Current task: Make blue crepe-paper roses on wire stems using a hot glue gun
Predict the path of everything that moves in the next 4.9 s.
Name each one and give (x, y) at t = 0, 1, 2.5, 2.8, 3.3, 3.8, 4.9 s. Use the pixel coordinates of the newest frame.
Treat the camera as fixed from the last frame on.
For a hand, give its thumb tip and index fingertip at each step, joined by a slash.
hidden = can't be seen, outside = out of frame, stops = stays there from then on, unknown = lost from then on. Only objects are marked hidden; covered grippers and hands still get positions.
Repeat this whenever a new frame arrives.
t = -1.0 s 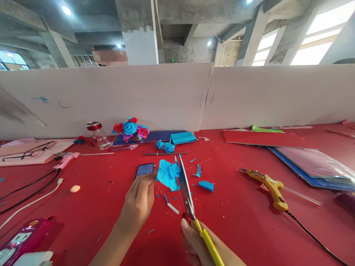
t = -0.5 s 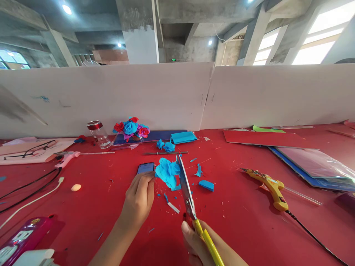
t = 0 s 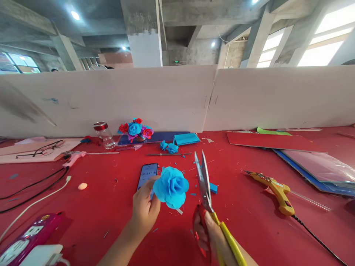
blue crepe-paper rose on a wire stem: (171, 188) (193, 202) (188, 184) (187, 186) (188, 191) (185, 177) (188, 183)
scissors with yellow and red handles: (210, 209) hidden (227, 187) (227, 187) (227, 187) (228, 186) (235, 168)
left hand: (158, 186)/(161, 195) (185, 192)/(179, 205) (185, 182)/(179, 189) (185, 183)/(179, 190) (186, 185)/(179, 193) (187, 182)/(186, 183) (185, 182)/(179, 196)

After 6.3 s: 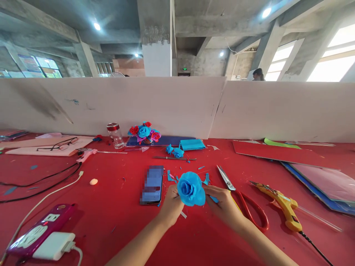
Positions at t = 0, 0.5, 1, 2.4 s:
blue crepe-paper rose on a wire stem: (191, 189) (199, 194) (208, 194) (201, 186)
left hand: (196, 190)/(189, 201) (200, 193)/(193, 202) (206, 196)/(205, 207) (197, 188)/(199, 192)
right hand: (202, 193)/(193, 195) (206, 197)/(206, 212) (213, 197)/(217, 210) (242, 196)/(249, 204)

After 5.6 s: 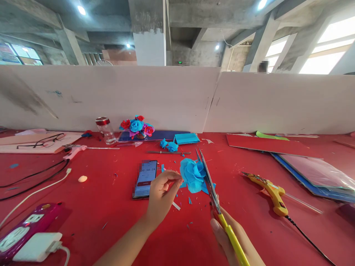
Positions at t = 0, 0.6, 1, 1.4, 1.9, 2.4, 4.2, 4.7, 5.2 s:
right hand: (209, 217)/(210, 216) (210, 215)/(209, 219) (213, 216)/(212, 211) (210, 212)/(213, 231) (209, 212)/(218, 233) (210, 213)/(219, 236) unknown

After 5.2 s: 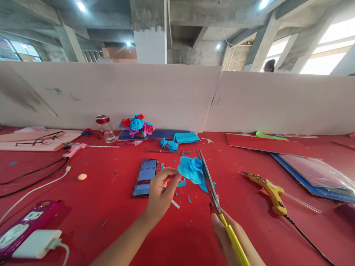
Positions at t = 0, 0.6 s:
right hand: (209, 214)/(212, 228) (210, 212)/(217, 234)

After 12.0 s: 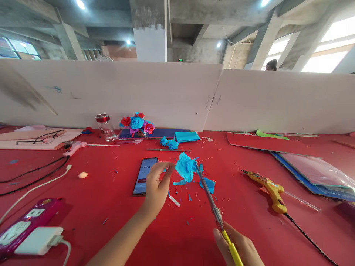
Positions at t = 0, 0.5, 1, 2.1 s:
blue crepe-paper rose on a wire stem: (186, 167) (184, 168) (186, 173) (187, 177)
scissors with yellow and red handles: hidden hidden (232, 212) (225, 199)
left hand: (172, 166)/(176, 169) (171, 164)/(175, 167) (173, 167)/(178, 169) (179, 171)/(184, 169)

